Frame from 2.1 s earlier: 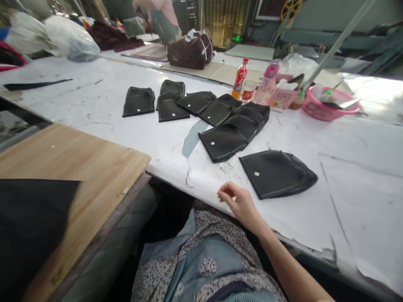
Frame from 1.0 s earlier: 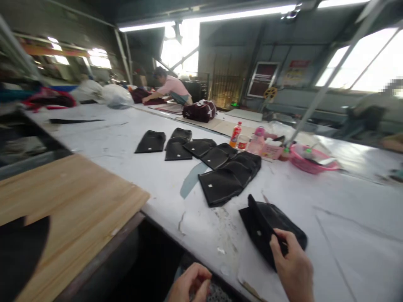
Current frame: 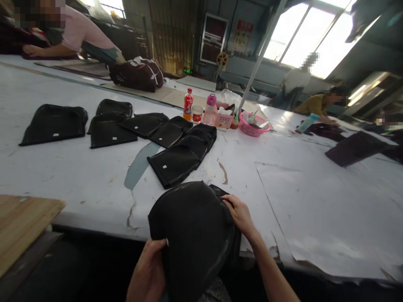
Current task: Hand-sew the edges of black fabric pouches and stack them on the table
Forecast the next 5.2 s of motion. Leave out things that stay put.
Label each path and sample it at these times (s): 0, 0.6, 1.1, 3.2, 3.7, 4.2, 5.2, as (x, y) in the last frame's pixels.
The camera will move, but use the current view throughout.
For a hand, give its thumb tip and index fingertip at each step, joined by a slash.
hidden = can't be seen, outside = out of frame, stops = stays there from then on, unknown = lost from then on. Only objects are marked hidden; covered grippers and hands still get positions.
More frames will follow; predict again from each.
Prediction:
black fabric pouch: (191, 237) (184, 284) outside (131, 265) (137, 266) outside outside
black fabric pouch: (230, 222) (216, 221) (223, 215) stops
left hand: (169, 238)/(169, 233) (152, 290)/(150, 275) outside unknown
right hand: (225, 200)/(220, 199) (221, 200)/(217, 194) (228, 190)/(228, 185) (154, 258)/(163, 242) (138, 276)/(149, 261) (143, 254)/(150, 247) (144, 261)/(148, 267)

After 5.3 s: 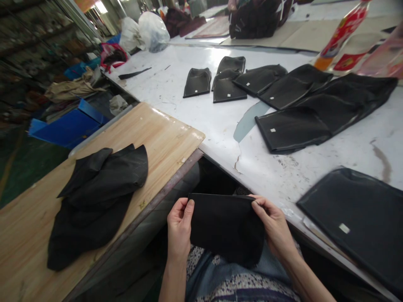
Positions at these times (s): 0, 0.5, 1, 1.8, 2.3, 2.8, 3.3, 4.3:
black fabric pouch: (225, 225) (224, 222) (225, 224) (226, 224) (233, 228) (230, 227) (228, 231) (239, 225)
left hand: (192, 201)/(192, 205) (192, 201)/(191, 205) (192, 201)/(192, 207) (191, 201)/(190, 205) (231, 210)/(232, 215) (227, 203)/(227, 214) (232, 206)/(229, 213) (239, 206)/(237, 213)
right hand: (252, 202)/(253, 209) (256, 200)/(257, 208) (256, 200)/(256, 207) (255, 201)/(261, 213) (237, 207)/(246, 214) (233, 214)/(242, 215) (233, 215)/(239, 221) (244, 207)/(245, 200)

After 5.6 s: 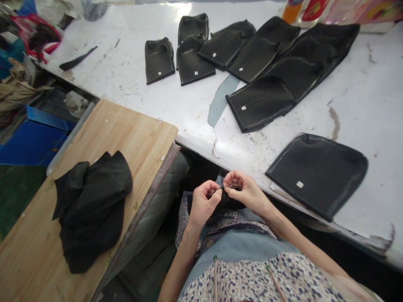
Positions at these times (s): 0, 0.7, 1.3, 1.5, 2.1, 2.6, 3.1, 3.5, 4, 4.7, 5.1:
black fabric pouch: (224, 204) (223, 205) (221, 207) (221, 206) (214, 198) (213, 202) (210, 197) (211, 198) (212, 200) (211, 201) (208, 203)
left hand: (221, 188)/(220, 195) (223, 192)/(217, 196) (225, 194)/(219, 196) (222, 193)/(218, 197) (203, 189)/(198, 198) (192, 187)/(188, 199) (189, 184)/(186, 196) (188, 184)/(185, 196) (187, 185)/(183, 197) (187, 184)/(191, 180) (206, 188)/(198, 197)
right hand: (225, 190)/(227, 184) (225, 196)/(224, 185) (225, 190)/(229, 193) (224, 191)/(229, 193) (225, 189)/(230, 190) (227, 188)/(231, 192) (225, 188)/(230, 191) (224, 184)/(226, 189) (225, 184)/(230, 191) (220, 184)/(224, 191) (211, 194)/(218, 195)

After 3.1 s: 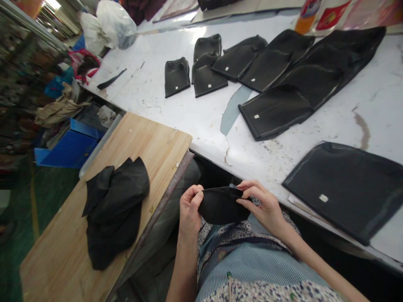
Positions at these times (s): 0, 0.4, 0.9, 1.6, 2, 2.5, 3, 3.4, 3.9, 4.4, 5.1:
black fabric pouch: (223, 206) (224, 207) (225, 209) (224, 210) (222, 212) (222, 211) (226, 212) (224, 211) (225, 211) (225, 219) (225, 223)
left hand: (203, 191)/(199, 203) (202, 192)/(198, 203) (201, 192)/(196, 204) (200, 191)/(204, 188) (219, 197)/(211, 205) (218, 199)/(210, 205) (222, 201)/(212, 206) (218, 200)/(209, 205) (218, 200)/(213, 206) (224, 196)/(222, 206) (228, 200)/(222, 206)
right hand: (239, 198)/(244, 201) (237, 194)/(239, 199) (239, 194)/(244, 201) (234, 193)/(237, 200) (225, 202)/(231, 204) (229, 199)/(229, 201) (233, 197)/(236, 199) (230, 200)/(239, 202) (233, 197)/(239, 201) (225, 203)/(233, 205) (228, 206)/(233, 209)

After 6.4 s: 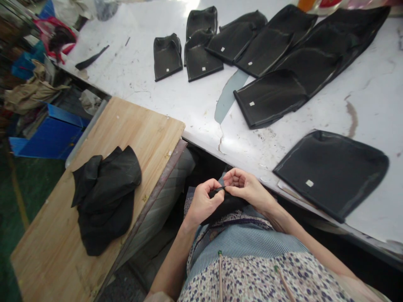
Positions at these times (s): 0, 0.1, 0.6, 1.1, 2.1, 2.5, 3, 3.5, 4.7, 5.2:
left hand: (223, 190)/(220, 195) (224, 190)/(221, 195) (224, 192)/(222, 196) (224, 189)/(220, 194) (226, 188)/(220, 192) (227, 188)/(225, 189) stops
right hand: (224, 189)/(225, 181) (225, 189)/(225, 181) (226, 191)/(225, 182) (229, 195)/(229, 190) (228, 189)/(231, 191) (229, 184)/(230, 187) (228, 186)/(230, 188) (227, 185)/(228, 186) (226, 187)/(225, 186) (228, 190)/(229, 190)

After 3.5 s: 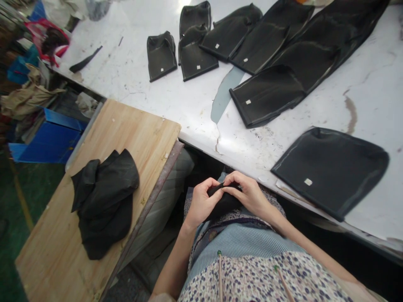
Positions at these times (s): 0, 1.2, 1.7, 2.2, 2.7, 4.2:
left hand: (225, 188)/(222, 191) (224, 191)/(222, 192) (225, 193)/(225, 192) (225, 191)/(224, 192) (226, 188)/(225, 191) (218, 199)/(211, 205)
right hand: (224, 186)/(226, 187) (223, 188)/(223, 187) (225, 191)/(226, 191) (226, 192)/(229, 190) (227, 186)/(228, 189) (229, 174)/(235, 187)

